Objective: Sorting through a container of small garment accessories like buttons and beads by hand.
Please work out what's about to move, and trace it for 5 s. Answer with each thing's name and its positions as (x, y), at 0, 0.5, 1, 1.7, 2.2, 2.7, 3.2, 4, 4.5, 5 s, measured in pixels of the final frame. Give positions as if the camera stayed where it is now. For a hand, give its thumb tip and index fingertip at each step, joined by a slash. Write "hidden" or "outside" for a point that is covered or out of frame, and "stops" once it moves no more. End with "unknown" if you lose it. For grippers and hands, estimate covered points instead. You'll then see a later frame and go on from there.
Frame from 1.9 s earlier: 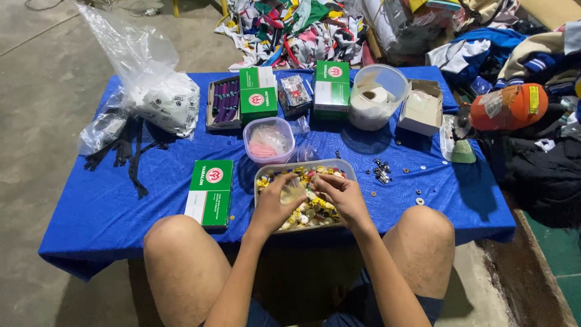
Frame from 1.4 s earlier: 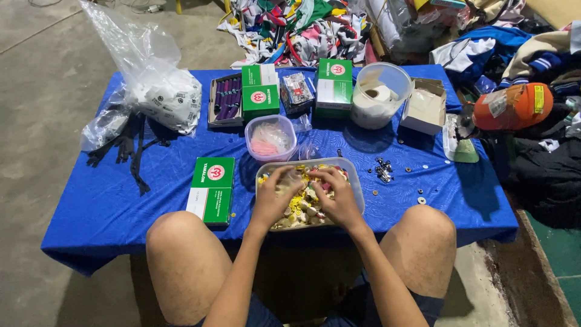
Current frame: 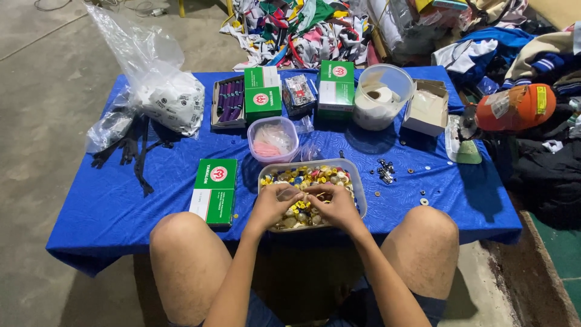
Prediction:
small clear plastic bag: (289, 194) (294, 189) (295, 195) (287, 195) (286, 206) (286, 206) (288, 195) (291, 189) (299, 188) (303, 190)
left hand: (304, 195)/(304, 191) (309, 189)/(313, 179) (313, 203)/(312, 181) (300, 201)/(300, 187) (286, 217)/(288, 211) (293, 218)/(291, 205) (302, 197)/(300, 190) (310, 183)/(308, 175) (313, 186)/(315, 175) (314, 194)/(313, 178)
right hand: (308, 197)/(303, 188) (316, 183)/(314, 177) (309, 193)/(304, 188) (312, 198)/(312, 199) (305, 217)/(304, 214) (307, 210)/(302, 206) (305, 195)/(303, 188) (309, 187)/(314, 179) (320, 179)/(326, 174) (313, 187)/(308, 179)

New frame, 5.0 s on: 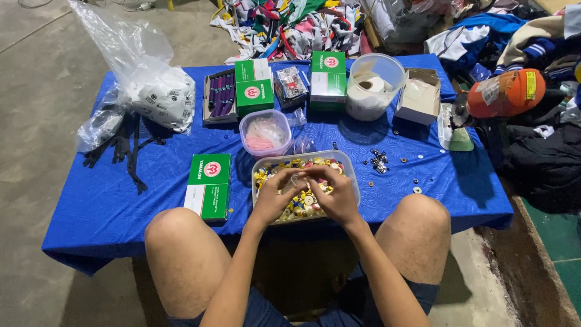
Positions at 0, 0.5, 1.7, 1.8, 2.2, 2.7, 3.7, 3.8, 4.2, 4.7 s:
small clear plastic bag: (295, 183) (278, 179) (289, 183) (289, 183) (291, 185) (276, 177) (268, 175) (272, 178) (281, 182) (280, 184)
left hand: (306, 186)/(305, 170) (296, 180)/(285, 168) (306, 178)/(303, 168) (306, 184)/(304, 171) (305, 191)/(303, 170) (286, 166)/(292, 166) (283, 169)/(277, 165) (291, 176)/(288, 170) (297, 179)/(297, 173) (296, 177)/(301, 172)
right hand: (305, 179)/(300, 171) (312, 192)/(305, 181) (309, 172)/(309, 159) (309, 173)/(306, 162) (302, 183)/(293, 175) (313, 178)/(302, 169) (283, 196)/(280, 187) (294, 184)/(295, 172) (300, 179)/(304, 168) (302, 179)/(304, 168)

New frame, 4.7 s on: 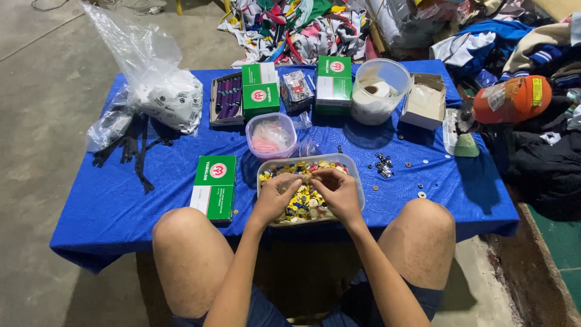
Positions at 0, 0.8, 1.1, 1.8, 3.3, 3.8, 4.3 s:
small clear plastic bag: (286, 186) (296, 189) (294, 190) (275, 176) (287, 180) (287, 183) (282, 180)
left hand: (302, 179)/(307, 174) (309, 192)/(313, 176) (307, 195)/(309, 172) (279, 164)/(289, 163) (309, 184)/(306, 184) (307, 183)/(303, 183) (301, 178)/(297, 177)
right hand: (307, 181)/(310, 170) (312, 188)/(310, 176) (309, 185)/(302, 177) (321, 183)/(316, 175) (309, 180)/(305, 169) stops

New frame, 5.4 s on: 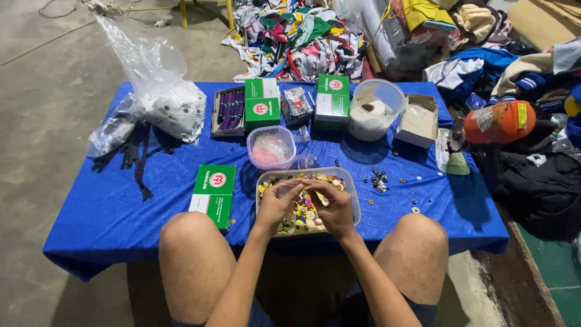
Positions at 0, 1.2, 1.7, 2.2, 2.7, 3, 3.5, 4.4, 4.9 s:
small clear plastic bag: (286, 191) (288, 192) (288, 192) (287, 189) (292, 198) (295, 202) (298, 194) (274, 192) (293, 200)
left hand: (303, 183)/(304, 184) (301, 187)/(304, 178) (306, 186)/(304, 176) (300, 182)/(298, 174) (305, 202)/(304, 172) (307, 208)/(311, 182) (316, 202)/(312, 184) (290, 192)/(285, 185) (301, 202)/(303, 199)
right hand: (306, 191)/(302, 187) (307, 190)/(306, 182) (304, 190)/(306, 181) (313, 188)/(313, 183) (313, 193)/(314, 188) (303, 203)/(303, 198) (313, 195)/(306, 183) (318, 196)/(317, 184) (317, 198)/(315, 196)

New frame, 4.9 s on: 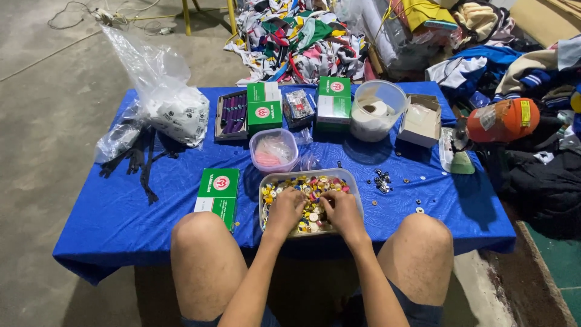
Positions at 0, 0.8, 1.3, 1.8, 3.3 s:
small clear plastic bag: (296, 202) (284, 195) (283, 198) (287, 198) (297, 195)
left hand: (304, 203)/(305, 201) (291, 195)/(291, 193) (290, 200)/(291, 201) (297, 198)/(296, 196) (307, 193)/(311, 185)
right hand: (320, 199)/(318, 197) (328, 196)/(324, 193) (323, 198)/(325, 192) (325, 192)/(326, 185) (324, 187)/(322, 182)

